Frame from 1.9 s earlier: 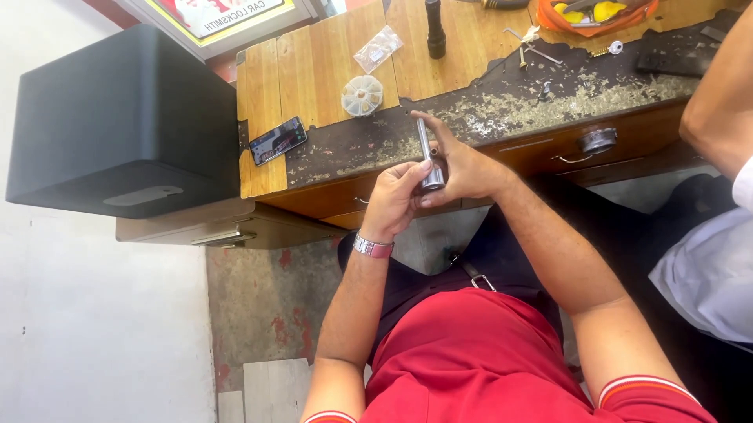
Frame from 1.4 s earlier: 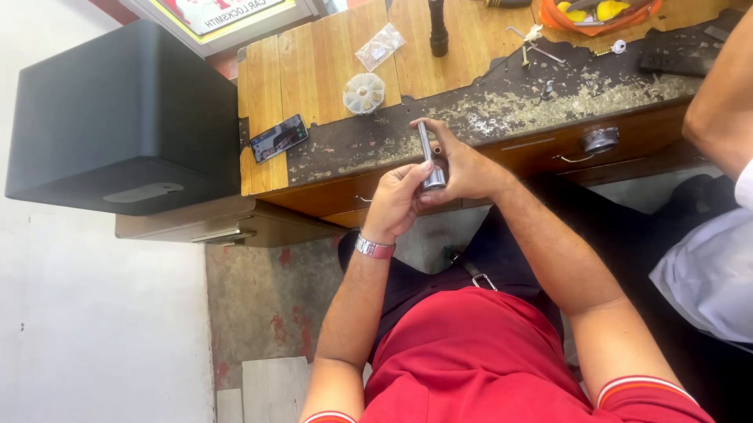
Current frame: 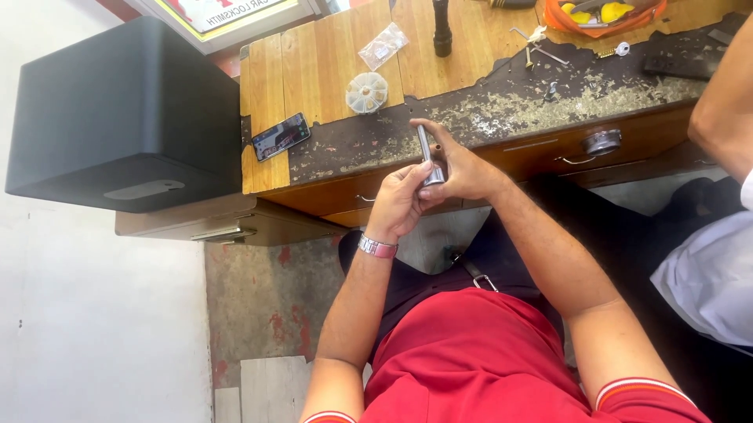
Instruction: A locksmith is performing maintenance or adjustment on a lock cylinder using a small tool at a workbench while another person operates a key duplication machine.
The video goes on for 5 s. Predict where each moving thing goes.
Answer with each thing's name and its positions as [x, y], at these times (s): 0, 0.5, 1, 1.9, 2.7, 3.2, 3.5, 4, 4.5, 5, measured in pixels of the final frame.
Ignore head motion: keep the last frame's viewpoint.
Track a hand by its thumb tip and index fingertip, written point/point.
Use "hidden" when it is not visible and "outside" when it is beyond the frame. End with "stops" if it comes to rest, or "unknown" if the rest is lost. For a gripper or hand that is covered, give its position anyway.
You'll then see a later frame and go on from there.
silver metal lock cylinder with long shaft: [428, 160] [401, 125] [413, 124] [449, 149] [442, 142] [419, 96] [412, 88] [397, 79] [394, 117] [399, 120]
small copper-colored tube: hidden [488, 215] [484, 213] [456, 142] [457, 140] [483, 215] [491, 210] [488, 209] [479, 212] [479, 212]
left hand: [429, 165]/[436, 170] [398, 125]/[408, 134] [410, 124]/[418, 135] [448, 149]/[452, 162] [442, 144]/[447, 154] [419, 107]/[416, 101] [411, 100]/[410, 95] [406, 88]/[397, 89] [394, 116]/[400, 124] [398, 118]/[405, 127]
right hand: [414, 196]/[408, 117] [463, 231]/[464, 193] [462, 222]/[467, 191] [432, 183]/[436, 118] [428, 191]/[443, 103] [464, 224]/[473, 193] [468, 215]/[475, 188] [468, 211]/[471, 190] [464, 214]/[463, 202] [467, 216]/[463, 204]

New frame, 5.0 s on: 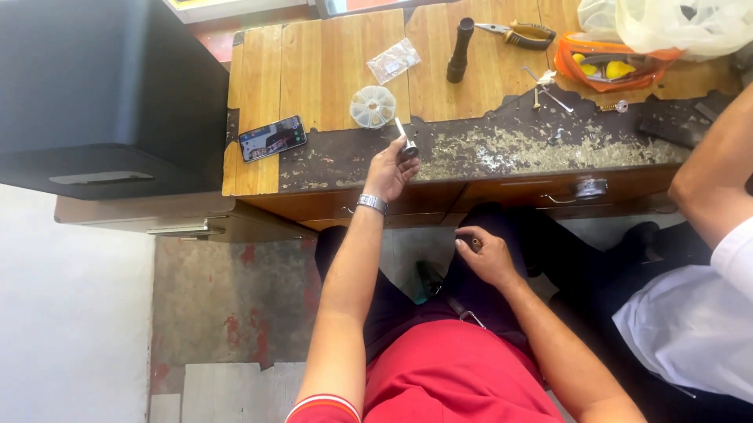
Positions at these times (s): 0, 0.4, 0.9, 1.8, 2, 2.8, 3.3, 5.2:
small copper-colored tube: [473, 242] [459, 244] [448, 244] [446, 240] [442, 238] [464, 237] [482, 228] hidden
right hand: [460, 244]/[458, 232] [446, 246]/[444, 234] [436, 246]/[434, 234] [433, 243]/[432, 233] [432, 242]/[430, 231] [451, 239]/[449, 228] [468, 230]/[473, 223] unknown

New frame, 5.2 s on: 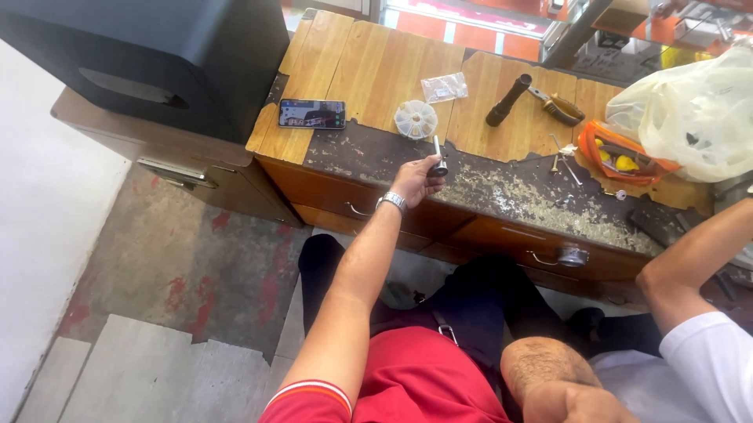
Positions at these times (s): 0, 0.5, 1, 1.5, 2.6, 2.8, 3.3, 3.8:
silver metal lock cylinder with long shaft: [438, 157] [439, 157] [440, 153] [438, 153] [450, 150] [466, 150] [464, 154] [462, 154]

